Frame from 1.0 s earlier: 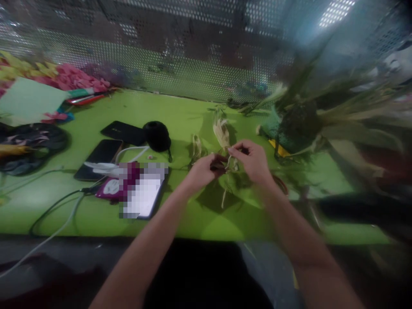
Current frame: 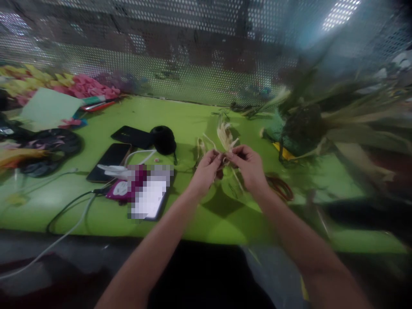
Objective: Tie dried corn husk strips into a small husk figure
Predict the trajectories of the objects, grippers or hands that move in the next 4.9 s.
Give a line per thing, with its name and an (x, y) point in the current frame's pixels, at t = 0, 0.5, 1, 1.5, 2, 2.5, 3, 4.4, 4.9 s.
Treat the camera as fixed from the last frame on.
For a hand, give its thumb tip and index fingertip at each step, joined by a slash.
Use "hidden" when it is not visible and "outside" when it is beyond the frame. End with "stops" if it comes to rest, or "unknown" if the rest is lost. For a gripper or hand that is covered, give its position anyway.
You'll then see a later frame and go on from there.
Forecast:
left hand: (224, 155)/(223, 160) (220, 154)/(221, 158) (217, 153)/(218, 159) (221, 156)/(223, 161) (216, 152)/(217, 157) (211, 150)/(213, 156) (216, 154)/(217, 160) (221, 159)/(220, 161) (220, 157)/(218, 161)
right hand: (227, 154)/(231, 154) (228, 153)/(226, 155) (229, 152)/(228, 155) (225, 155)/(225, 158) (230, 151)/(228, 153) (231, 150)/(228, 151) (224, 154)/(223, 154) (227, 156)/(226, 149) (226, 159)/(225, 160)

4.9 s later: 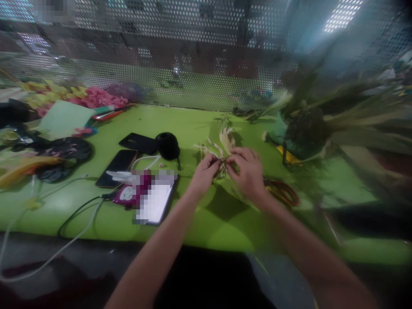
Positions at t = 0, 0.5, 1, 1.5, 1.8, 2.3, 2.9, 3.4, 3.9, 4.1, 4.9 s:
left hand: (223, 162)/(221, 166) (221, 160)/(221, 163) (228, 169)/(231, 170) (229, 168)/(231, 169) (232, 169)/(234, 170) (231, 172)/(233, 171) (225, 164)/(226, 166) (223, 163)/(224, 163) (221, 160)/(220, 161) stops
right hand: (228, 164)/(227, 165) (231, 163)/(231, 163) (228, 161)/(232, 162) (227, 167)/(223, 163) (231, 160)/(231, 162) (231, 161)/(232, 163) (235, 156)/(236, 153) (228, 164)/(224, 160) (220, 173)/(216, 173) (220, 171)/(219, 171) (230, 164)/(226, 163)

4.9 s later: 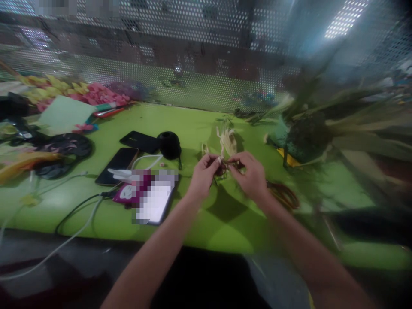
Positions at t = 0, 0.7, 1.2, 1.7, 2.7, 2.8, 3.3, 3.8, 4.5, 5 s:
left hand: (221, 160)/(221, 161) (225, 162)/(225, 161) (225, 161)/(225, 158) (224, 160)/(225, 161) (224, 161)/(225, 162) (226, 165)/(228, 163) (231, 168)/(230, 164) (224, 164)/(222, 162) (228, 168)/(225, 163) (229, 168)/(221, 164)
right hand: (232, 165)/(228, 164) (230, 168)/(229, 168) (227, 168)/(222, 163) (236, 162)/(230, 157) (234, 163)/(234, 157) (234, 161)/(232, 160) (234, 159)/(232, 158) (233, 167)/(232, 161) (229, 166)/(234, 159) (235, 165)/(230, 164)

